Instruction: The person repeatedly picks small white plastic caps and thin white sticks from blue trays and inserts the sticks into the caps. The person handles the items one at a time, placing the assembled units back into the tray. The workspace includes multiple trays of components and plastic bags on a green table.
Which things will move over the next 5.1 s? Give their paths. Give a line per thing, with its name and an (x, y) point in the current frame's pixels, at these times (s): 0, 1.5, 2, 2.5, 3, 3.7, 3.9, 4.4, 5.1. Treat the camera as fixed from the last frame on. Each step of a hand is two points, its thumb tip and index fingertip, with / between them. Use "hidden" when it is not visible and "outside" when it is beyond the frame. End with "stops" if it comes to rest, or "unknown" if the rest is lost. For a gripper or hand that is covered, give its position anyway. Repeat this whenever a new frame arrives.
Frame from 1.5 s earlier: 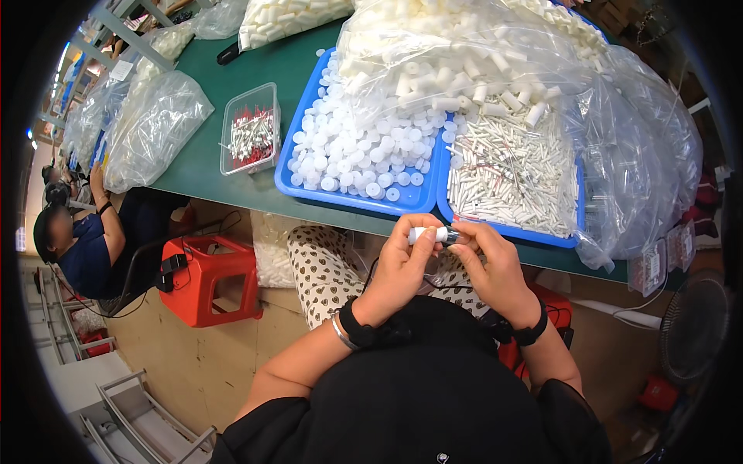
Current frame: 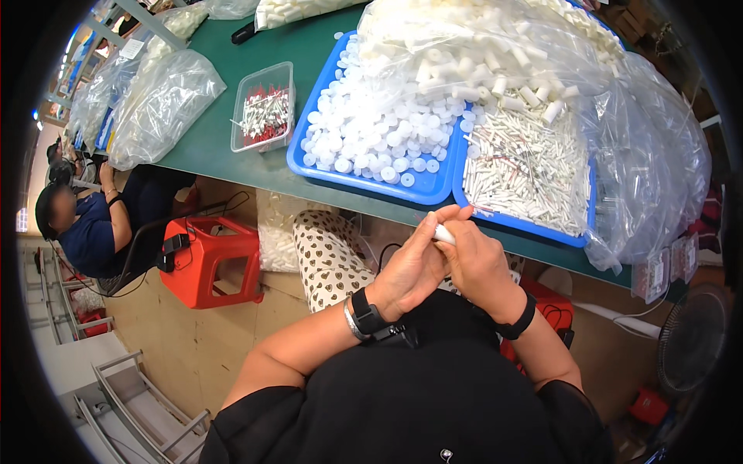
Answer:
translucent white round cap: hidden hidden hidden hidden (448, 211) (462, 215) (464, 218) (462, 221) (459, 226)
thin white stick with wires: hidden hidden hidden hidden hidden (480, 216) (479, 212) (482, 232) (466, 229)
left hand: (429, 210)/(460, 204) (409, 241)/(421, 245) (421, 177)/(426, 161) (435, 160)/(437, 157) (440, 198)/(458, 204) (451, 205)/(472, 204) (453, 209)/(472, 207) (456, 215)/(467, 208) (456, 226)/(470, 224)
right hand: (442, 244)/(449, 223) (438, 262)/(442, 246) (534, 174)/(539, 169) (560, 174)/(558, 171) (532, 187)/(538, 183) (489, 223)/(488, 217) (486, 224)/(484, 219) (481, 232)/(477, 210) (466, 233)/(466, 245)

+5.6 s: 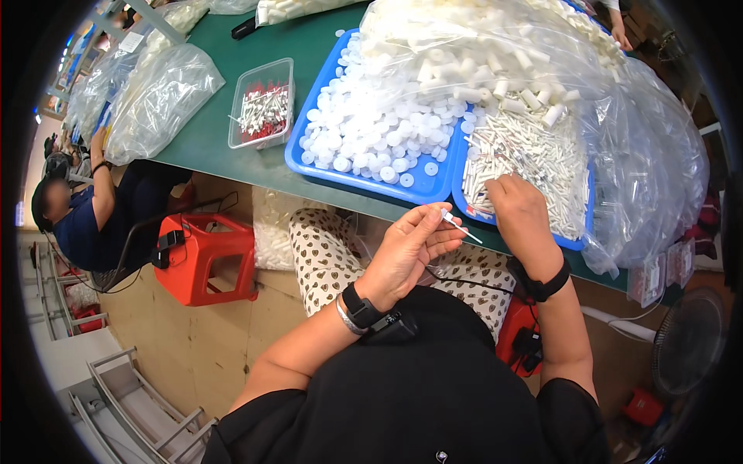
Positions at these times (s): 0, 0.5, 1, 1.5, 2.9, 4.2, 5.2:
translucent white round cap: (443, 213) (435, 202) (431, 202) (452, 215) (452, 206) (449, 230) (425, 222)
thin white stick with wires: (462, 229) (459, 212) (458, 212) (461, 222) (467, 218) (480, 255) (468, 230)
white foam cylinder: hidden hidden hidden hidden hidden (469, 245) (453, 228)
left hand: (435, 208)/(449, 207) (427, 197)/(440, 191) (422, 197)/(435, 191) (447, 220)/(458, 201) (439, 200)/(455, 192) (464, 235)/(464, 231) (446, 214)/(452, 213)
right hand: (500, 202)/(496, 196) (490, 225)/(487, 217) (486, 227)/(484, 219) (471, 222)/(461, 234) (474, 223)/(485, 217) (563, 145)/(562, 134) (483, 241)/(483, 217)

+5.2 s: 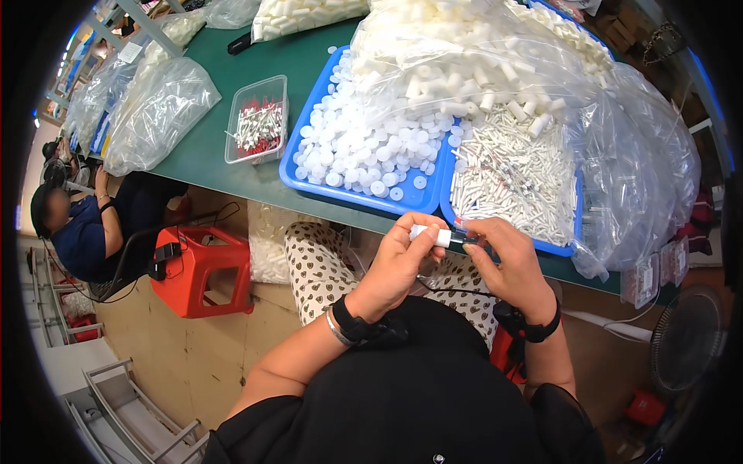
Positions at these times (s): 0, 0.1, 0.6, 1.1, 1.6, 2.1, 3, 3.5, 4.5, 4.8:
white foam cylinder: (441, 238) (436, 233) (434, 240) (449, 252) (432, 253) (425, 255) (422, 260) (415, 260) hidden hidden
left hand: (434, 225)/(441, 224) (429, 222)/(435, 220) (439, 245)/(439, 231) (444, 240)/(461, 220) (415, 232)/(444, 222) (413, 232)/(437, 231) (403, 234)/(433, 229) (402, 237)/(437, 238) (388, 243)/(400, 247) (408, 205)/(409, 189)
right hand: (471, 250)/(470, 227) (477, 245)/(476, 222) (459, 252)/(459, 235) (441, 259)/(444, 241) (430, 259)/(432, 245) (425, 261)/(429, 247) (432, 254)/(413, 265) (422, 261)/(415, 265) (442, 262)/(443, 255) (520, 192)/(524, 184)

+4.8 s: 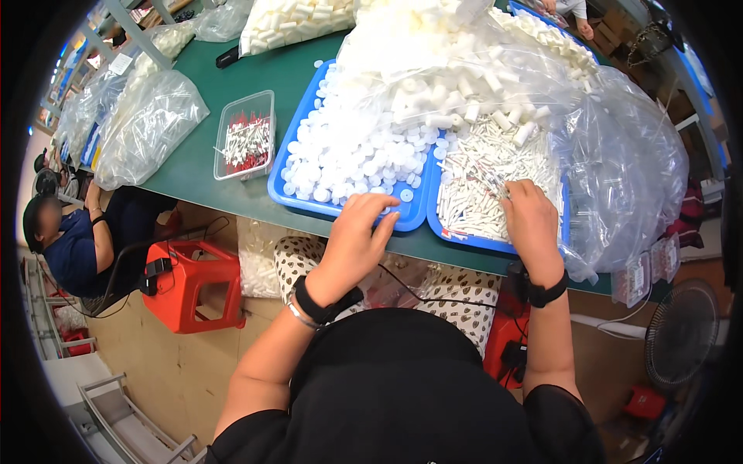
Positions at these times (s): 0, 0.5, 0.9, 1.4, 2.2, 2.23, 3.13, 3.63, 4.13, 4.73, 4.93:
translucent white round cap: hidden hidden (407, 195) (413, 225) (429, 241) (429, 243) (435, 249) (433, 246) (425, 238) (417, 233) (405, 221)
thin white stick with wires: hidden (503, 206) (508, 207) (460, 237) (461, 251) (461, 253) (442, 249) (437, 248) (438, 250) (433, 242) (427, 229)
left hand: (394, 218)/(395, 203) (406, 203)/(409, 192) (409, 195)/(413, 188) (398, 213)/(422, 217) (420, 231)/(434, 230) (422, 232)/(436, 231) (429, 243)/(441, 246) (425, 241)/(438, 247) (414, 231)/(428, 231) (407, 227)/(419, 224) (395, 218)/(409, 213)
right hand: (506, 200)/(509, 192) (507, 212)/(513, 210) (520, 210)/(522, 210) (481, 246)/(484, 246) (462, 255)/(469, 249) (459, 256)/(466, 249) (442, 260)/(442, 261) (441, 253)/(441, 247) (479, 222)/(475, 219) (474, 213)/(470, 210) (462, 226)/(465, 221)

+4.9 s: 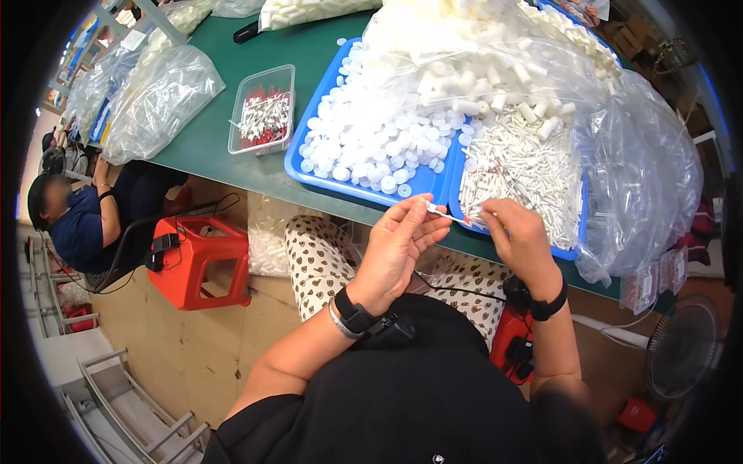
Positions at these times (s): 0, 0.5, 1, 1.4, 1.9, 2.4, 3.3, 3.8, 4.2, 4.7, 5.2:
translucent white round cap: (427, 205) (439, 206) (442, 217) (434, 214) (436, 204) (451, 230) (448, 239) (432, 241) (427, 235) (422, 233) (433, 231)
thin white stick with wires: (449, 216) (458, 215) (451, 223) (450, 229) (448, 223) (459, 252) (456, 261) (455, 266) (456, 255) (450, 250) (460, 249)
white foam cylinder: hidden hidden hidden hidden (520, 165) (466, 249) (459, 258) (446, 257) (446, 248) (440, 244) (450, 243)
left hand: (418, 202)/(432, 198) (430, 203)/(443, 196) (443, 223)/(445, 202) (430, 210)/(443, 204) (426, 199)/(446, 195) (445, 225)/(460, 224) (457, 245)/(461, 224) (449, 243)/(454, 235) (444, 230)/(451, 233) (437, 228)/(442, 231) (449, 226)/(454, 230)
right hand: (485, 215)/(488, 211) (477, 224)/(481, 220) (460, 235)/(461, 230) (551, 137)/(548, 126) (518, 176)/(523, 163) (469, 247)/(454, 240) (493, 237)/(488, 236) (587, 180)/(584, 174) (592, 134)/(602, 131) (650, 124)/(646, 124) (656, 143)/(655, 141)

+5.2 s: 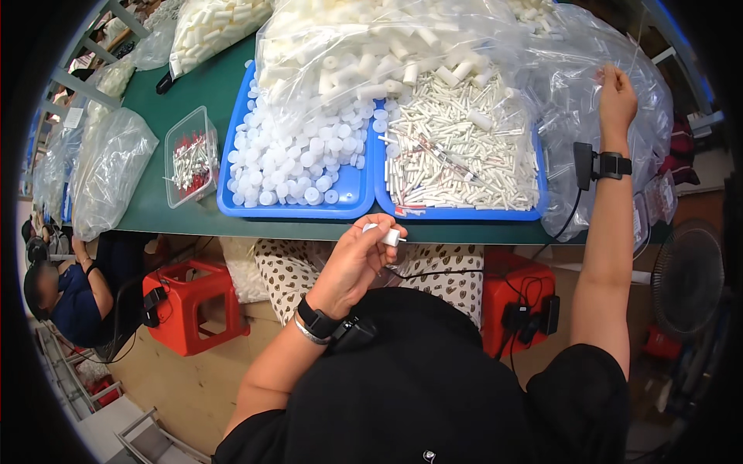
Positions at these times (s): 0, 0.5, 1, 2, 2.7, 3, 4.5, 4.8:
translucent white round cap: (369, 230) (368, 232) (369, 234) (341, 231) hidden hidden hidden hidden
thin white stick with wires: (402, 240) (400, 242) (402, 244) (385, 233) hidden hidden hidden hidden
white foam cylinder: (390, 237) (389, 239) (391, 242) (370, 233) (378, 256) (380, 250) (369, 248) (373, 248)
clear plastic shell: hidden hidden hidden (412, 230) (398, 256) hidden hidden hidden
left hand: (384, 221)/(392, 222) (381, 224)/(388, 224) (383, 226)/(391, 228) (349, 218)/(371, 219) (392, 258)/(396, 220) (375, 240)/(395, 213) (351, 230)/(387, 221) (345, 232)/(384, 217)
right hand: (606, 68)/(605, 67) (535, 55)/(556, 53) (508, 84)/(515, 69) (417, 243)/(412, 217) (387, 261)/(384, 249) (378, 261)/(378, 242) (363, 256)/(364, 237) (371, 259)/(377, 243)

